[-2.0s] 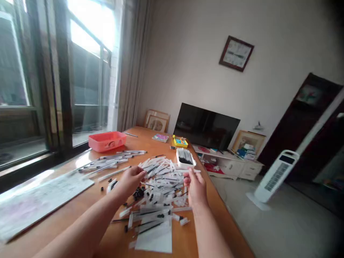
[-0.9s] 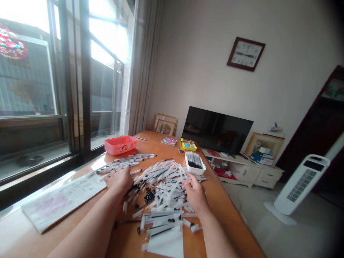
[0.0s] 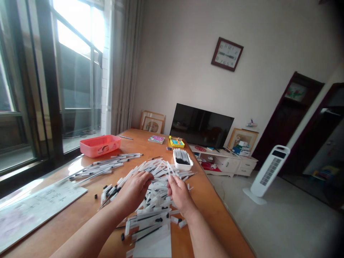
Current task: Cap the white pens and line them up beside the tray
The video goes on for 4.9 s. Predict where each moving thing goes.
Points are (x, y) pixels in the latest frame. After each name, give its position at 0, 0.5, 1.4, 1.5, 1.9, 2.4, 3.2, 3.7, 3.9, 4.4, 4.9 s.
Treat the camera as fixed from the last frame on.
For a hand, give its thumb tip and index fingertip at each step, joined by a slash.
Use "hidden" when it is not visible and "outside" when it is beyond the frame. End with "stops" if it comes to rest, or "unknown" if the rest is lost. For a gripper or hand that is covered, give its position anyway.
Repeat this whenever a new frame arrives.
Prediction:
translucent white pen barrel: (170, 173) (171, 172) (172, 171) (171, 172) (171, 171) (172, 171) (171, 170) (171, 170) (172, 170) (182, 173) (185, 174)
right hand: (171, 176)/(168, 187) (169, 178)/(169, 186) (173, 175)/(170, 186) (172, 176)/(171, 188) (173, 176)/(171, 185) (172, 176)/(170, 187) (173, 175)/(170, 184) (174, 178)/(174, 173) (171, 180)/(169, 176) (178, 172)/(176, 178) (181, 170)/(179, 177)

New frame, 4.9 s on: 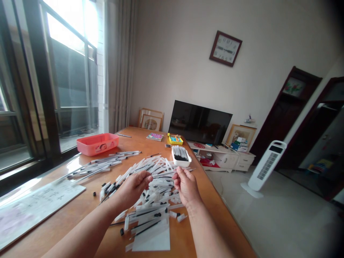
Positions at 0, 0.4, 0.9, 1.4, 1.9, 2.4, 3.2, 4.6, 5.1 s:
translucent white pen barrel: (183, 170) (182, 169) (172, 166) (171, 167) (171, 166) (170, 166) hidden (168, 170) (168, 173)
left hand: (152, 178)/(151, 184) (150, 174)/(148, 191) (155, 176)/(154, 193) (158, 182)/(154, 191) (162, 185)/(155, 192) (163, 184)/(157, 194) (149, 181)/(147, 184) (135, 171)/(135, 171) (125, 168)/(125, 170)
right hand: (179, 166)/(177, 173) (180, 166)/(177, 172) (177, 167)/(172, 170) (177, 167)/(172, 172) (180, 166)/(175, 172) (173, 169)/(169, 175) unknown

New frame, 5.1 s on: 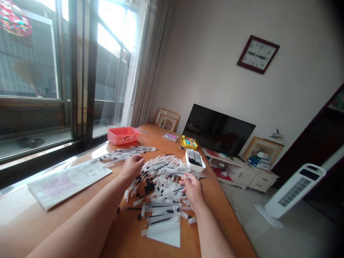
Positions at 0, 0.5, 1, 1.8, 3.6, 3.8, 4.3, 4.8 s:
bunch of white capped pens: (125, 153) (125, 153) (125, 153) (125, 153) (130, 153) (133, 151) (131, 151) (128, 154)
right hand: (185, 176)/(184, 174) (185, 176)/(184, 173) (181, 178)/(179, 179) (188, 176)/(185, 174) (180, 180)/(176, 180) stops

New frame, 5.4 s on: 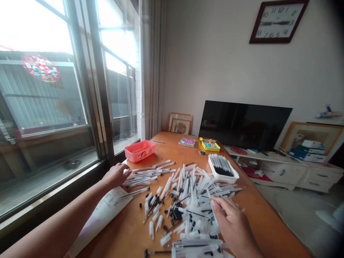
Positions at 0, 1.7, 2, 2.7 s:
bunch of white capped pens: (144, 175) (153, 165) (151, 167) (148, 165)
left hand: (132, 171)/(130, 170) (150, 164)/(149, 166) (143, 186)/(144, 167) (140, 166)/(140, 164)

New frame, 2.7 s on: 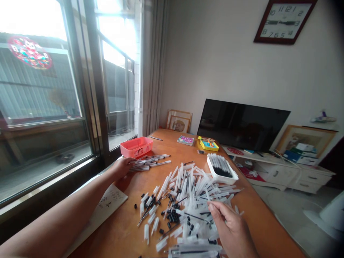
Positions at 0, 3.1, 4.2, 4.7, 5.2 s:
translucent white pen barrel: (208, 198) (209, 196) (219, 205) (215, 202) (216, 207)
white pen with black refill: hidden (164, 159) (201, 199) (200, 200) (201, 208)
left hand: (136, 164)/(136, 162) (163, 165)/(164, 165) (198, 192)/(200, 196) (184, 185)/(184, 178) (188, 190)/(190, 193)
right hand: (213, 209)/(208, 206) (214, 207)/(209, 208) (213, 210)/(206, 218) (211, 215)/(213, 223) (211, 214)/(202, 222)

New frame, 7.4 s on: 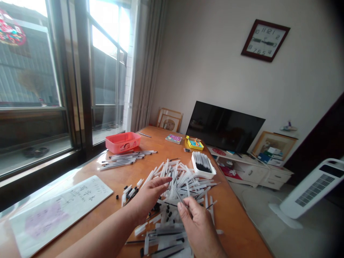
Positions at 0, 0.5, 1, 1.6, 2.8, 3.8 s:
white pen with black refill: (181, 199) (183, 199) (181, 188) (184, 202) stops
left hand: (171, 184)/(172, 180) (178, 193)/(181, 192) (167, 179)/(167, 177) (180, 206)/(183, 207) (178, 205)/(181, 209) (177, 205)/(180, 208)
right hand: (180, 204)/(181, 215) (181, 204)/(179, 206) (196, 194)/(192, 195) (191, 198)/(191, 208) (189, 200)/(193, 213) (191, 197)/(192, 210)

